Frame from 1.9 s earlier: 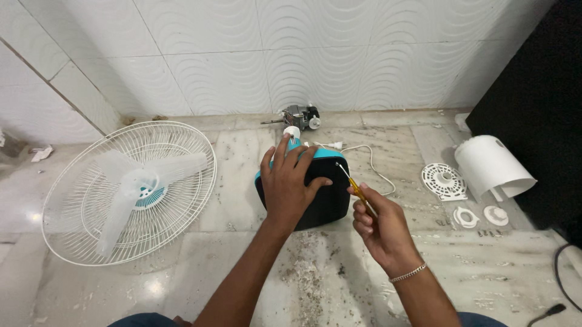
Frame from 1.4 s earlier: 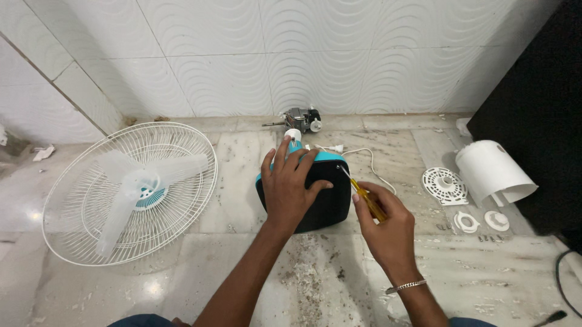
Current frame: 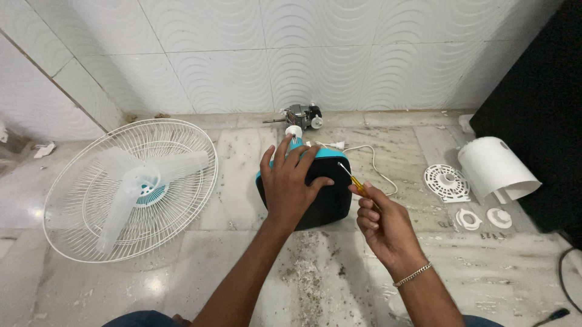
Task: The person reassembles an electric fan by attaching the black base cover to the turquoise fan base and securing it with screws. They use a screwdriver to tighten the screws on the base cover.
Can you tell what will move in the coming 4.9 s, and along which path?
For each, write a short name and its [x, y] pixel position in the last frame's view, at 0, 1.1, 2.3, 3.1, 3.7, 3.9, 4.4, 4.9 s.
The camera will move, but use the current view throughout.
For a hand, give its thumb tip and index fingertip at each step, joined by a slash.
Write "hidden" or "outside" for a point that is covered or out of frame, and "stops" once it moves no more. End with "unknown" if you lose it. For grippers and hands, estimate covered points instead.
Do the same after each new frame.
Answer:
right hand: [369, 182]/[352, 187] [354, 189]/[356, 176] [360, 185]/[363, 175] [352, 184]/[352, 180] [359, 183]/[359, 176] [353, 189]/[356, 174] [350, 190]/[354, 177] [346, 191]/[348, 178]

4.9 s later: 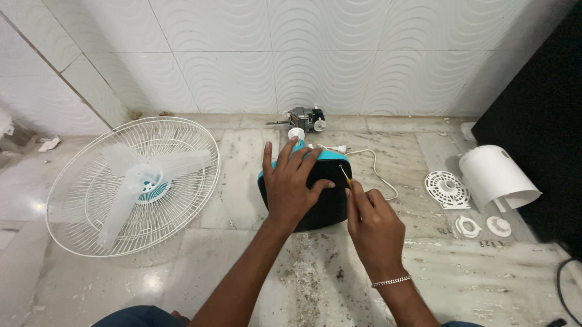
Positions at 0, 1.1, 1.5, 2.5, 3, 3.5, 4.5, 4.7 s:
yellow-handled screwdriver: [353, 189] [368, 194] [363, 194] [355, 191] [375, 185] [362, 192] [357, 191] [369, 185]
right hand: [349, 195]/[352, 182] [365, 194]/[366, 185] [358, 197]/[361, 184] [352, 193]/[350, 184] [376, 184]/[372, 179] [359, 198]/[361, 182] [353, 193]/[350, 185] [378, 184]/[368, 184]

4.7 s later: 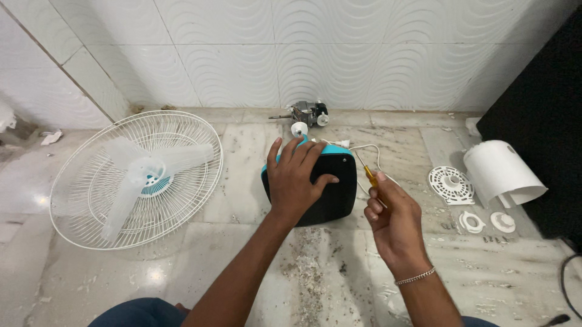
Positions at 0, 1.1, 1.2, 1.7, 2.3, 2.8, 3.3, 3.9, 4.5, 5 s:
yellow-handled screwdriver: [372, 179] [363, 186] [363, 186] [363, 188] [361, 187] [357, 185] [356, 184] [364, 185] [369, 185] [363, 184]
right hand: [381, 178]/[370, 178] [359, 189]/[362, 179] [358, 189]/[361, 180] [357, 190]/[362, 181] [355, 190]/[360, 180] [350, 189]/[356, 181] [350, 185]/[357, 182] [376, 178]/[365, 183] [362, 184]/[365, 173] [358, 187]/[361, 175]

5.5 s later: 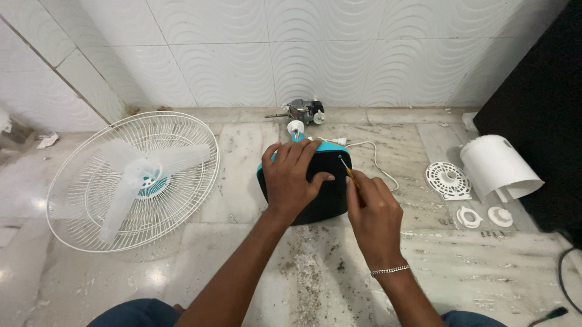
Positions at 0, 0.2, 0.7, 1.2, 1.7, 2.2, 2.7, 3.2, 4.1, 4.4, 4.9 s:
yellow-handled screwdriver: [354, 181] [355, 181] [364, 179] [359, 183] [358, 181] [353, 180] [369, 178] [417, 187] [395, 222] [396, 231] [396, 231]
left hand: [333, 175]/[317, 141] [332, 176]/[317, 142] [333, 177]/[317, 142] [333, 176]/[316, 142] [333, 176]/[315, 141] [331, 175]/[317, 142] [332, 177]/[316, 142] [319, 181]/[309, 135] [295, 181]/[268, 150] [291, 184]/[269, 152] [287, 179]/[261, 152]
right hand: [349, 182]/[352, 171] [352, 178]/[351, 177] [372, 174]/[360, 175] [354, 182]/[357, 173] [354, 181]/[354, 174] [351, 176]/[348, 177] [380, 173]/[359, 173] [414, 194]/[415, 189] [395, 228]/[401, 221] [438, 217]/[440, 211] [444, 221]/[446, 215]

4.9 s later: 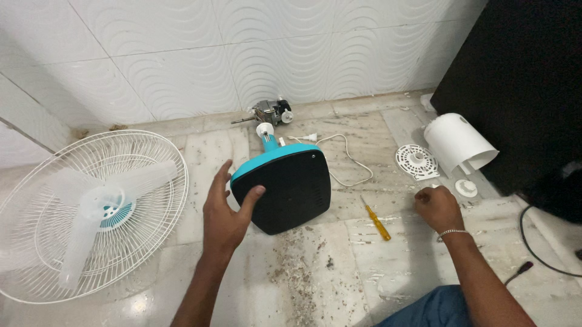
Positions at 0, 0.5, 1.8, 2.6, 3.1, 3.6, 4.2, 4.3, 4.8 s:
turquoise fan base with black cover: [283, 189] [283, 189] [286, 190] [291, 192] [299, 192] [302, 191] stops
left hand: [261, 188]/[231, 164] [224, 196]/[224, 211] [255, 201]/[239, 171] [265, 192]/[247, 165] [279, 193]/[265, 156] [280, 191]/[267, 156] [281, 194]/[271, 158] stops
right hand: [419, 204]/[419, 198] [414, 203]/[418, 202] [420, 204]/[422, 201] [381, 186]/[383, 183] [313, 172]/[312, 163] [288, 182]/[288, 173] [283, 182]/[285, 174] [283, 183]/[286, 174] [280, 184]/[285, 179]

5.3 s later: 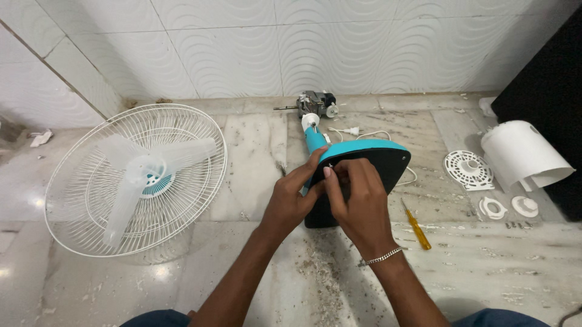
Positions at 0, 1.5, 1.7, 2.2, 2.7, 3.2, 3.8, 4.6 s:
yellow-handled screwdriver: [416, 225] [416, 225] [416, 225] [420, 199] [378, 188] [354, 190] [345, 187] [353, 188]
left hand: [328, 183]/[324, 144] [331, 182]/[316, 139] stops
right hand: [329, 172]/[338, 170] [426, 199]/[434, 199] [414, 217]/[425, 210] [415, 203]/[424, 199] [373, 192]/[375, 178] [350, 191]/[351, 178] [340, 195]/[343, 177] [364, 183]/[347, 186]

